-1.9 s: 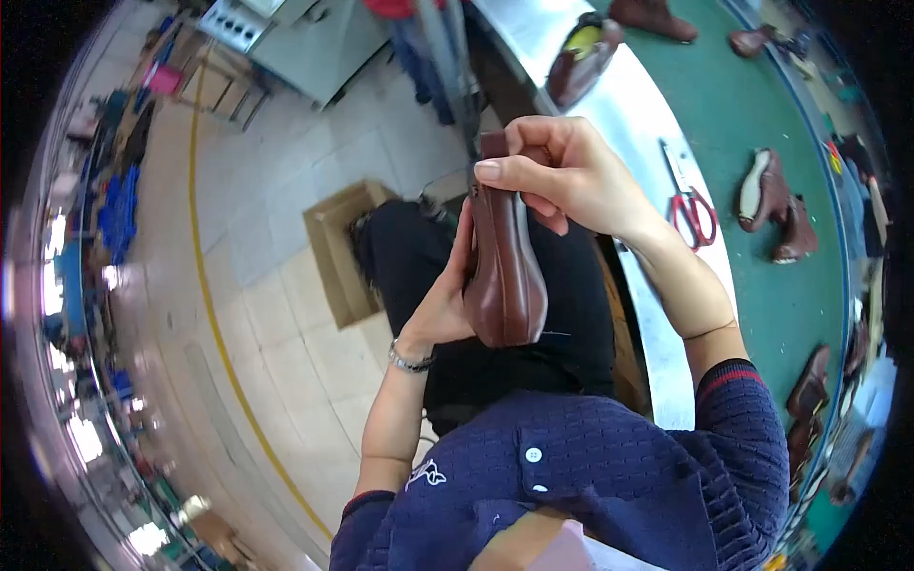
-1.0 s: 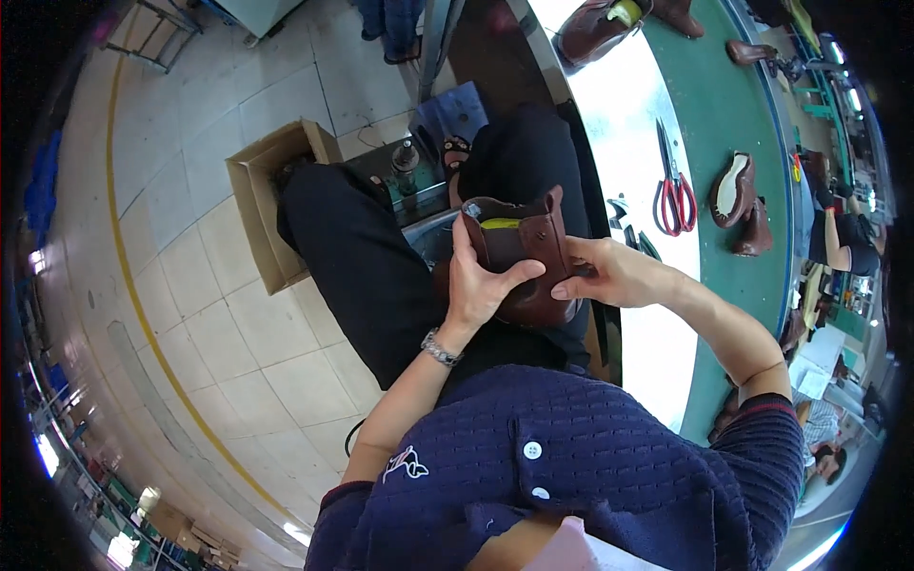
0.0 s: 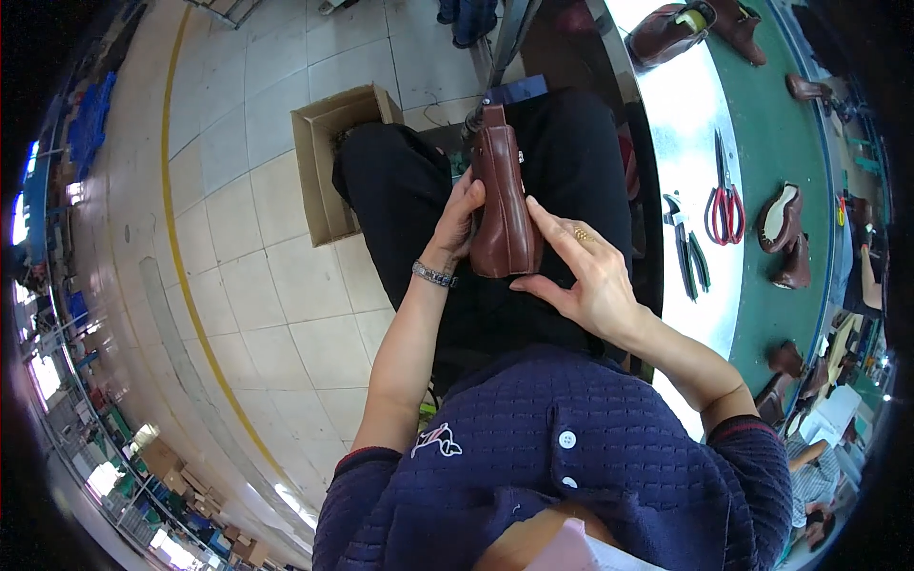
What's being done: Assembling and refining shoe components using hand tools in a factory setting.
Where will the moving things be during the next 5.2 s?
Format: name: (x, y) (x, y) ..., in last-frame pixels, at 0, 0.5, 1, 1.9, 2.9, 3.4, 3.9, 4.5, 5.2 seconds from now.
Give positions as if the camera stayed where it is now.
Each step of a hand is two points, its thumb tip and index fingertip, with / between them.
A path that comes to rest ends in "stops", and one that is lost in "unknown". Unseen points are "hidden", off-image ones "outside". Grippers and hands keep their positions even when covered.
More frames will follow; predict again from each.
brown leather ankle boot: (501, 200) (458, 197) (493, 194) (504, 170) (502, 167) (503, 177) (500, 168) (508, 179) (509, 171)
green-handled lasting pliers: (685, 246) (685, 246) (677, 236) (539, 122) (529, 98) (492, 37) (534, 123) (537, 140) (511, 77)
thin black tie: hidden (455, 212) (483, 135) (509, 132) (495, 130) (496, 136) (491, 129) (498, 136) (507, 128)
left hand: (476, 183)/(503, 152) (433, 156)/(491, 155) (464, 145)/(498, 148) (484, 91)/(485, 73) (460, 116)/(478, 90) (458, 124)/(472, 88) (468, 114)/(476, 89) (468, 130)/(478, 95) (470, 124)/(483, 93)
right hand: (521, 288)/(533, 201) (609, 194)/(620, 148) (675, 255)/(687, 235) (551, 134)/(547, 97) (572, 156)/(543, 84) (544, 101)/(505, 27) (540, 146)/(534, 113) (541, 174)/(545, 118) (540, 129)/(526, 55)

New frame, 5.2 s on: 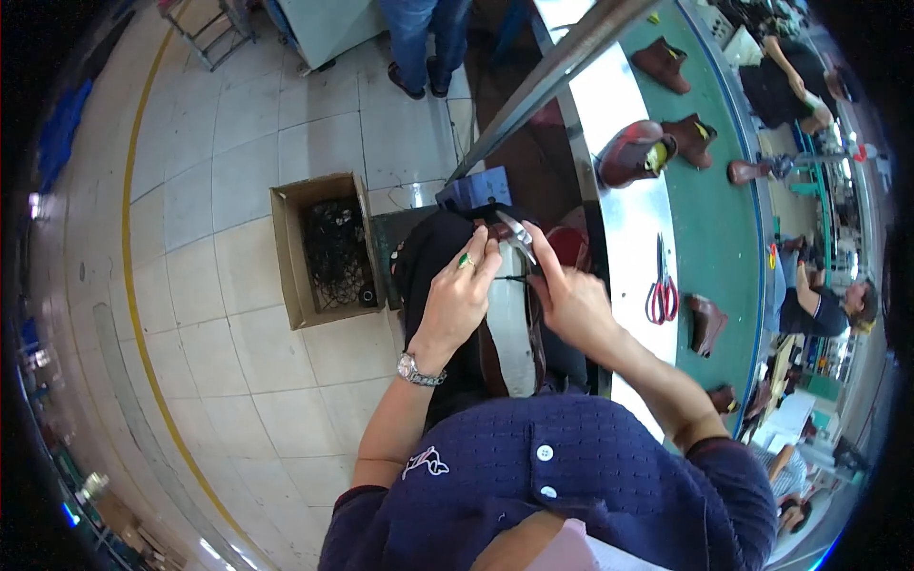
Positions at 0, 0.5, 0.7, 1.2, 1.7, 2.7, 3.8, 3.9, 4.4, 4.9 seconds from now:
brown leather ankle boot: (510, 314) (508, 316) (510, 317) (507, 323) (514, 334) (509, 361) (516, 360) (517, 361) (512, 346) (515, 340)
green-handled lasting pliers: (524, 250) (531, 229) (519, 254) (580, 241) (565, 335) (553, 388) (557, 385) (558, 384) (553, 382) (558, 390)
left hand: (478, 271)/(492, 248) (473, 263)/(483, 246) (479, 264)/(471, 238) (525, 331)/(493, 283) (500, 351)/(484, 278) (526, 333)/(512, 314) (518, 326)/(514, 318) (520, 328)/(512, 320) (512, 306)/(508, 310) (514, 298)/(509, 301)
right hand: (535, 282)/(532, 223) (545, 264)/(535, 192) (536, 280)/(515, 225) (557, 280)/(551, 213) (531, 388)/(535, 331) (543, 395)/(578, 409) (541, 386)/(575, 404) (544, 389)/(580, 399) (534, 375)/(556, 410) (543, 378)/(556, 410)

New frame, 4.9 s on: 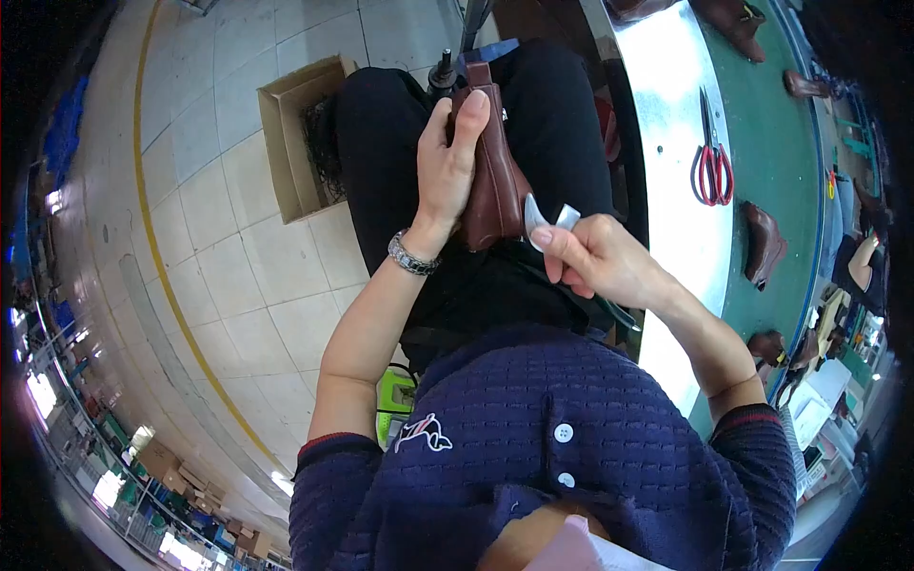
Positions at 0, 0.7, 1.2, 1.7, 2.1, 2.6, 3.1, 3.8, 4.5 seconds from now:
brown leather ankle boot: (493, 168) (501, 188) (494, 168) (502, 178) (491, 186) (468, 127) (436, 135) (475, 129) (492, 126)
green-handled lasting pliers: (557, 243) (569, 247) (645, 184) (690, 223) (690, 223) (690, 223) (690, 223) (690, 223) hidden
red-handled scissors: (710, 154) (710, 154) (710, 154) (710, 154) (710, 154) (710, 154) (705, 160) (556, 165) (675, 196)
thin black tie: hidden hidden hidden hidden hidden (471, 202) (427, 76) (461, 67) (472, 64)
left hand: (477, 99)/(485, 119) (490, 122)/(490, 143) (481, 102)/(488, 123) (484, 116)/(497, 128) (478, 135)/(483, 122) (478, 206)/(455, 130) (439, 76)/(440, 92) (451, 119)/(427, 96) (473, 77)/(460, 45)
right hand: (533, 222)/(563, 285) (540, 229)/(579, 289) (639, 182)/(643, 201) (575, 214)/(571, 177) (510, 236)/(527, 208) (609, 131)/(599, 122) (703, 179)/(717, 182) (585, 191)/(565, 236) (638, 192)/(652, 203)

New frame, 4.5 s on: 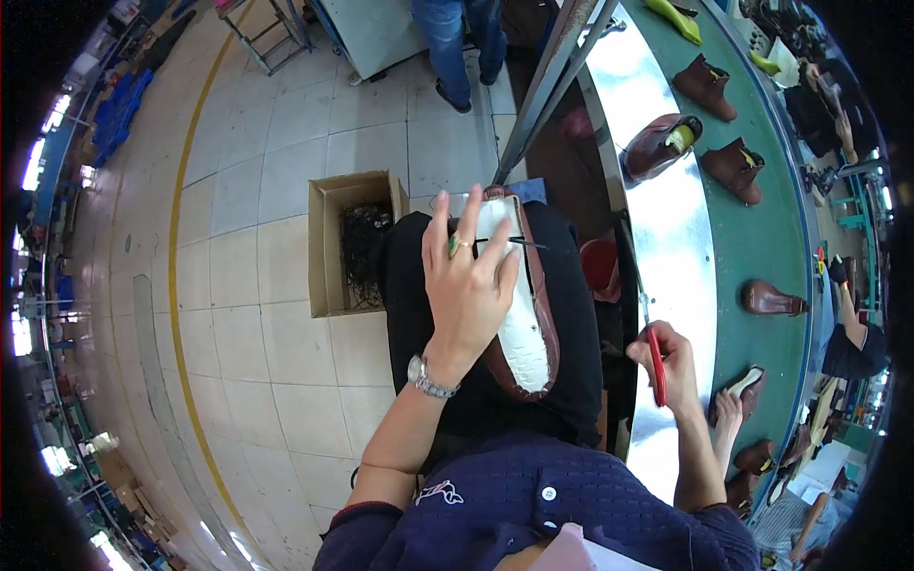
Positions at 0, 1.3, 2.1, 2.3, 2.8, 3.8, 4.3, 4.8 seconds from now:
brown leather ankle boot: (520, 295) (498, 292) (501, 297) (502, 291) (499, 293) (498, 299) (496, 295) (498, 302)
green-handled lasting pliers: hidden (605, 191) (541, 282) (511, 310) (527, 307) (482, 250) (486, 278) (483, 315)
red-handled scissors: (653, 350) hidden (696, 295) stops
left hand: (511, 252)/(504, 224) (405, 249)/(353, 223) (478, 303)/(470, 304) (486, 314)/(469, 289) (493, 272)/(481, 233) (501, 281)/(489, 243) (477, 307)/(484, 274) (504, 344)/(489, 299)
right hand: (626, 346)/(638, 352) (596, 228)/(604, 155) (573, 309)/(527, 252) (564, 334)/(505, 289) (580, 332)/(527, 292) (518, 270)/(467, 221) (531, 291)/(476, 249) (545, 321)/(478, 288)

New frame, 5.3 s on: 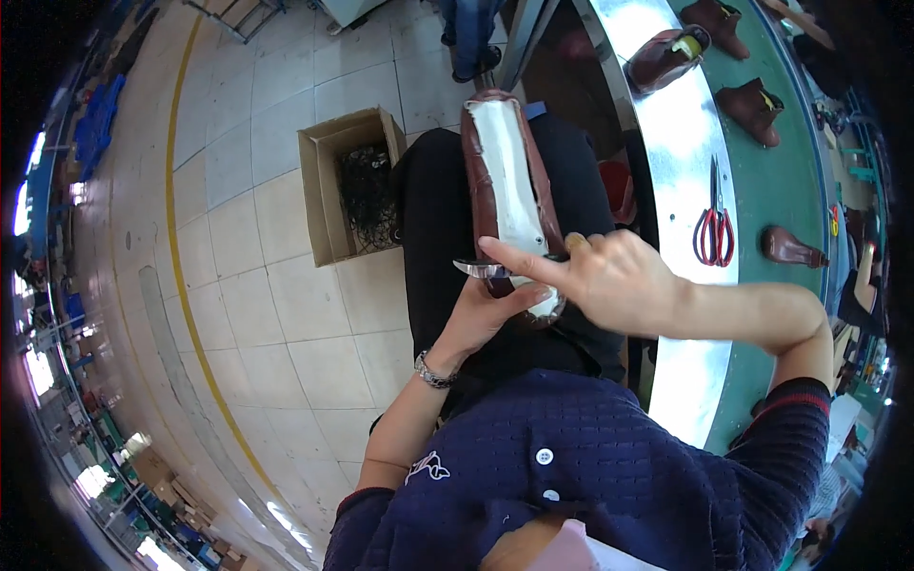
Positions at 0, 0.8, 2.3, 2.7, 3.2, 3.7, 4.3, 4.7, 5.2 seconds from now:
brown leather ankle boot: (511, 207) (588, 141) (573, 110) (566, 109) (581, 94) (582, 96) (561, 145) (523, 198) (530, 225)
green-handled lasting pliers: (503, 270) (646, 184) (632, 88) (623, 64) (589, 85) (552, 90) (614, 108) (639, 206) (597, 280)
left hand: (539, 290)/(535, 266) (609, 139)/(598, 107) (572, 145)/(575, 93) (576, 138)/(570, 98) (546, 142)/(542, 78) (533, 156)/(513, 85) (509, 170)/(419, 100) (541, 217)/(505, 161) (509, 301)/(487, 156)
right hand: (556, 270)/(489, 238) (647, 221)/(649, 164) (635, 115)/(627, 67) (626, 111)/(624, 57) (614, 126)/(595, 61) (577, 137)/(561, 70) (637, 146)/(626, 98) (648, 191)/(623, 188) (587, 271)/(574, 300)

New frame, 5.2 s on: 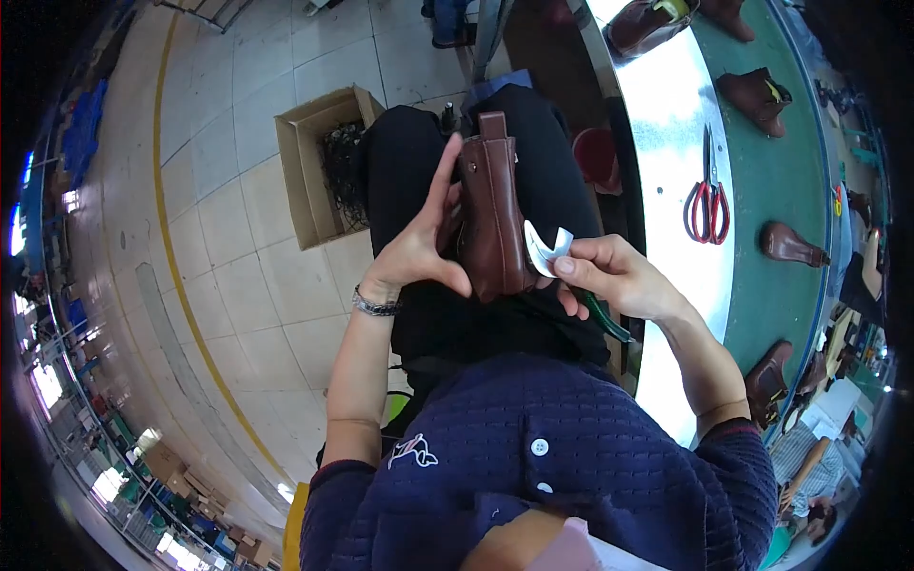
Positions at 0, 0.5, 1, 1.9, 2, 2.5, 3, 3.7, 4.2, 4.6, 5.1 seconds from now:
brown leather ankle boot: (493, 214) (489, 226) (480, 211) (713, 161) (756, 198) (782, 199) stops
brown leather ankle boot: (754, 100) (754, 100) (754, 100) (754, 100) (754, 100) (756, 109) (783, 140) (499, 211) (550, 251) (556, 266) (511, 244)
green-handled lasting pliers: (568, 271) (556, 277) (559, 262) (671, 232) (678, 229) stops
left hand: (473, 296)/(451, 138) (497, 182)/(488, 172) (399, 143)/(467, 137) (632, 62)/(624, 65) (633, 65)/(613, 52) (625, 70)/(617, 61) (666, 161)/(664, 70) (516, 298)/(458, 164) (553, 295)/(510, 186) (576, 269)/(535, 217) (490, 226)/(513, 178)
right hand: (557, 263)/(546, 291) (532, 292)/(581, 318) (536, 269)/(562, 303) (708, 272)/(744, 216) (745, 248)/(767, 231) (752, 95)/(766, 98) (858, 150)/(843, 162) (543, 138)/(506, 121) (583, 273)/(566, 253) (584, 287)/(588, 268) (528, 320)/(529, 227)

